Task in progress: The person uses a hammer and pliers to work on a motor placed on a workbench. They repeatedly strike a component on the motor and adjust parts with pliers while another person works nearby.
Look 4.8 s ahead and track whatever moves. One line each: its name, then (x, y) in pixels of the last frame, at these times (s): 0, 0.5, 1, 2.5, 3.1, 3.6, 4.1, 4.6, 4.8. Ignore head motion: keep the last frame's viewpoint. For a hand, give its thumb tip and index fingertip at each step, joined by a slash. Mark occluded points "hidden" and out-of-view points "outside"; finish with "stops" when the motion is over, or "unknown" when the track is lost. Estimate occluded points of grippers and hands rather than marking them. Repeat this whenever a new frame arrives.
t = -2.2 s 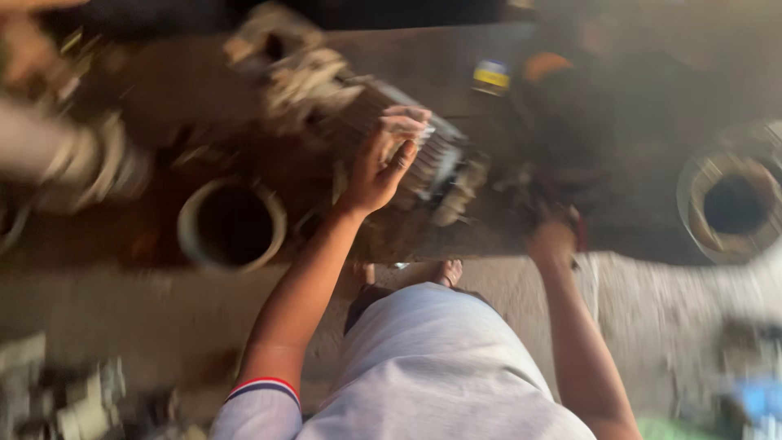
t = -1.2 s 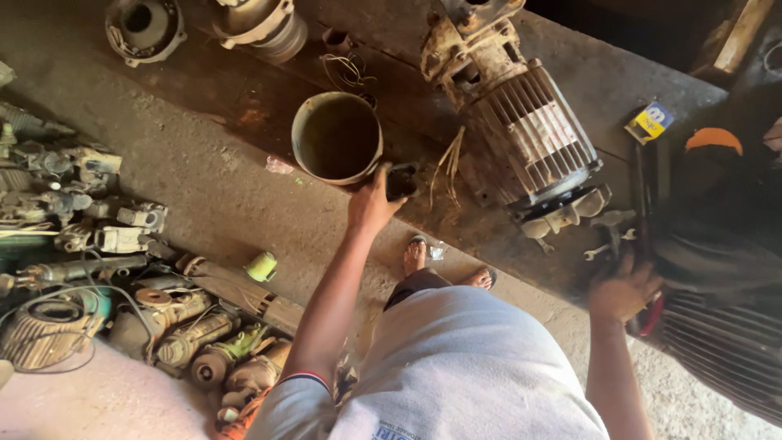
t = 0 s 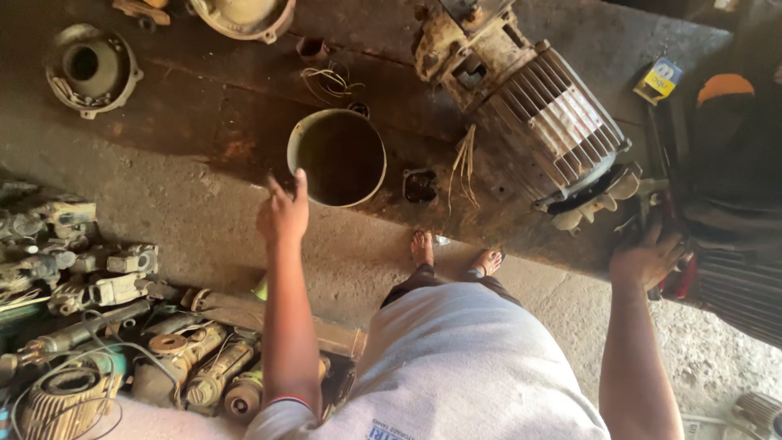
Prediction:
round metal fan cover: (336, 158) (286, 188) (324, 165) (317, 137) (317, 137) (317, 137) (317, 137) (301, 139) (270, 154)
left hand: (301, 178)/(269, 176) (254, 214)/(264, 225) (282, 189)/(281, 196) (418, 201)/(411, 164) (409, 201)/(402, 164) (407, 199)/(401, 160) (411, 211)/(390, 160) (309, 181)/(308, 178) (295, 194)/(289, 192)

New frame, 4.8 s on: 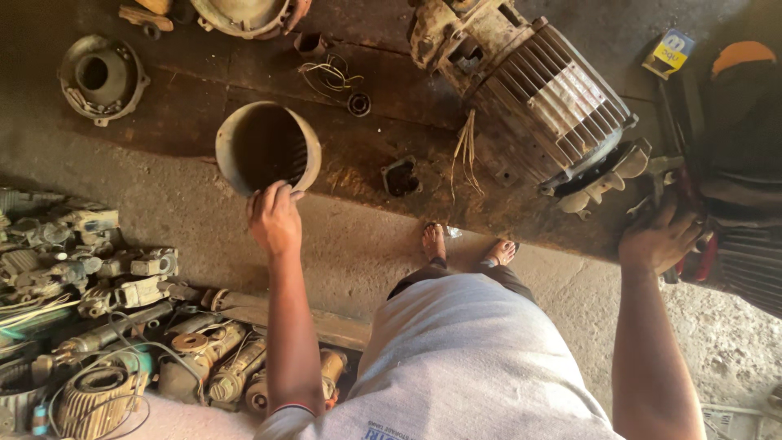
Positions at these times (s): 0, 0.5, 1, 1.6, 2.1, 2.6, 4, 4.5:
bundle of yellow and white wires: (330, 77) (330, 77) (359, 107) (330, 67) (370, 127) (375, 122) stops
left hand: (295, 189)/(289, 188) (387, 135)/(360, 99) (375, 138)/(366, 118) (326, 75)/(316, 64) (364, 156)/(370, 150) (356, 142)/(355, 132) (488, 210)/(489, 196) (496, 237)/(495, 224)
right hand: (648, 206)/(673, 191) (650, 205)/(675, 189) (648, 204)/(676, 192) (649, 206)/(674, 195) (647, 208)/(669, 197) (646, 214)/(672, 200) (620, 217)/(648, 187) (625, 225)/(644, 204)

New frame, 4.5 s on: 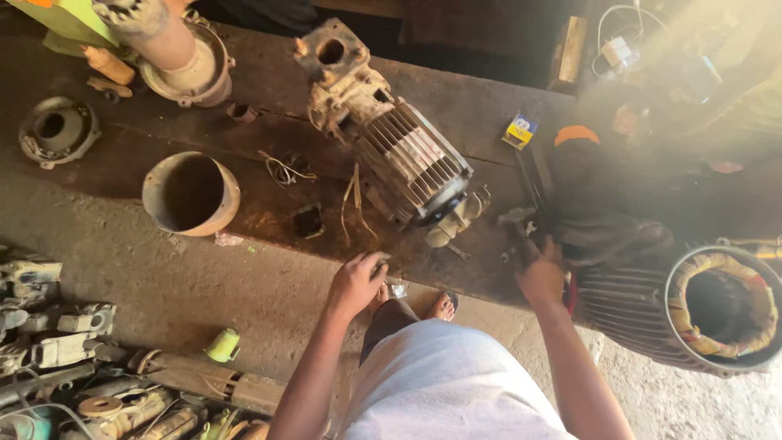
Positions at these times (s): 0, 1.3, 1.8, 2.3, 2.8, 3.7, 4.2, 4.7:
dark dirty cloth: (605, 214) (618, 193) (635, 230) (766, 269) (766, 279) (617, 234) (613, 233) (588, 214)
left hand: (383, 266)/(383, 255) (598, 236)/(609, 192) (647, 237)/(653, 224) (532, 290)/(522, 243) (526, 247)/(522, 204) (562, 257)/(574, 238) (417, 139)/(414, 120) (428, 137)/(421, 129)
right hand: (514, 254)/(527, 234) (661, 241)/(630, 206) (627, 271)/(661, 234) outside outside (644, 248)/(652, 235) (548, 248)/(560, 224) (439, 250)/(476, 196)

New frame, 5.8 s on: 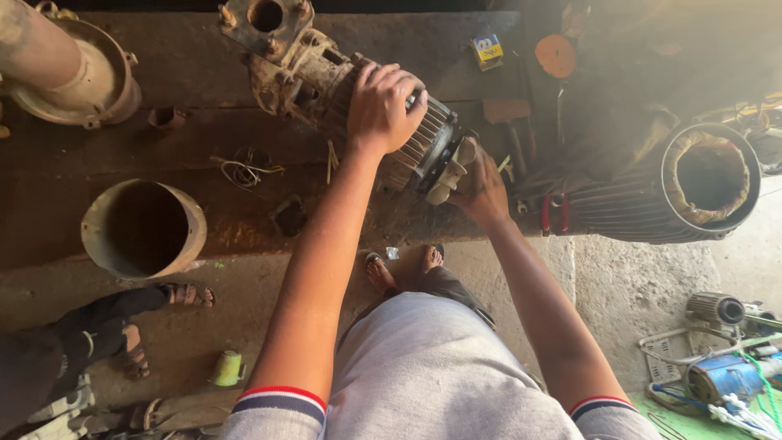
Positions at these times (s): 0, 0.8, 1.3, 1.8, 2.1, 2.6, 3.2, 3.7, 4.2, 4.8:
thin metal pin: hidden hidden hidden hidden hidden hidden hidden (251, 263) (483, 161) (467, 180)
left hand: (424, 93)/(417, 92) (420, 89)/(415, 87) (413, 132)/(409, 101) (340, 287)/(334, 266) (163, 359)/(154, 337) (144, 315)/(152, 308) (143, 317)/(139, 312) (251, 269)/(236, 251) (462, 177)/(455, 148) (444, 194)/(462, 154)
right hand: (444, 199)/(471, 144) (494, 202)/(509, 185) (491, 191)/(508, 170) (473, 185)/(498, 160) (473, 185)/(497, 162) (476, 187)/(498, 165) (479, 184)/(498, 175) (486, 193)/(492, 178) (506, 178)/(509, 159) (473, 187)/(473, 180)

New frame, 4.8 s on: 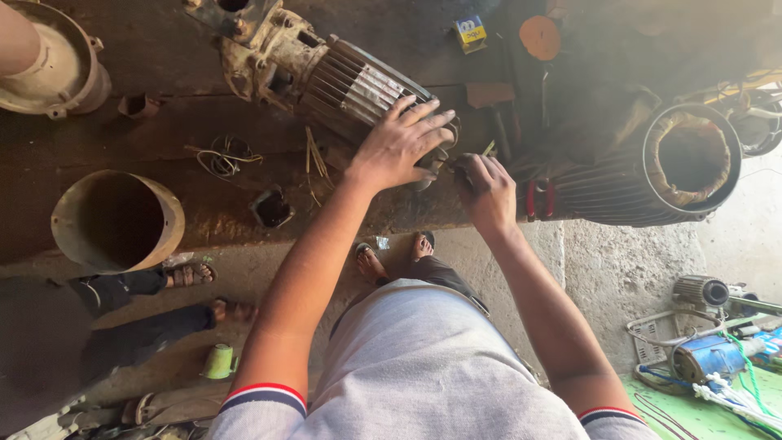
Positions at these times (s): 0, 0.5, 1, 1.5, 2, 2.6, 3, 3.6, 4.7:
red-handled pliers: (540, 193) (540, 193) (540, 193) (540, 193) (549, 206) (504, 206) (469, 215) (451, 212) (490, 175)
left hand: (430, 178)/(447, 137) (433, 174)/(452, 132) (435, 161)/(438, 154) (452, 163)/(438, 161) (437, 185)/(439, 143) (441, 179)/(452, 141) (443, 184)/(451, 144) (442, 179)/(459, 143) (431, 185)/(451, 132)
right hand: (459, 171)/(459, 163) (449, 174)/(447, 164) (456, 185)/(446, 165) (535, 209)/(538, 183) (572, 210)/(547, 201) (501, 234)/(502, 201) (460, 231)/(466, 206) (437, 223)/(449, 204) (493, 203)/(486, 167)

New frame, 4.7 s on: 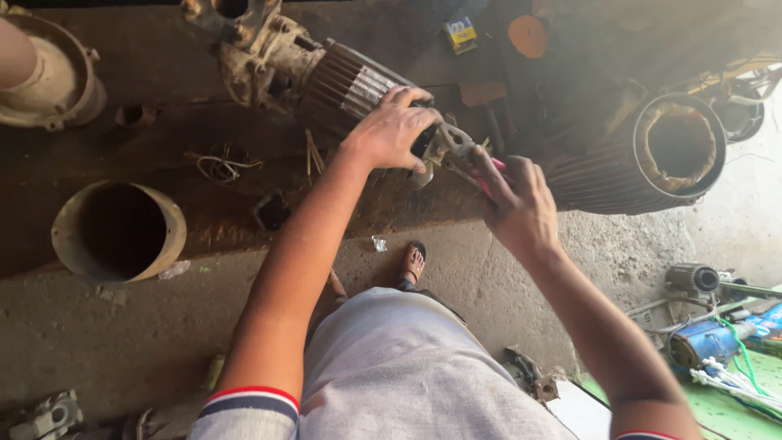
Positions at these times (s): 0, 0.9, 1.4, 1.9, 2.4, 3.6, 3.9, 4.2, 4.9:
red-handled pliers: (474, 159) (482, 184) (496, 196) (470, 210) (454, 197) (485, 175) (479, 187) (495, 201) (484, 194)
left hand: (420, 175)/(437, 122) (421, 173)/(438, 124) (422, 171)/(435, 136) (427, 170)/(440, 135) (425, 174)/(439, 134) (422, 171)/(436, 133) (425, 171)/(438, 136) (436, 147)/(438, 147) (434, 153)/(437, 147)
right hand: (479, 186)/(469, 150) (492, 205)/(479, 168) (466, 210)/(502, 182) (454, 205)/(478, 193) (436, 207)/(468, 174) (486, 202)/(477, 167) (484, 209)/(472, 175) (487, 228)/(497, 187) (486, 215)/(493, 201)

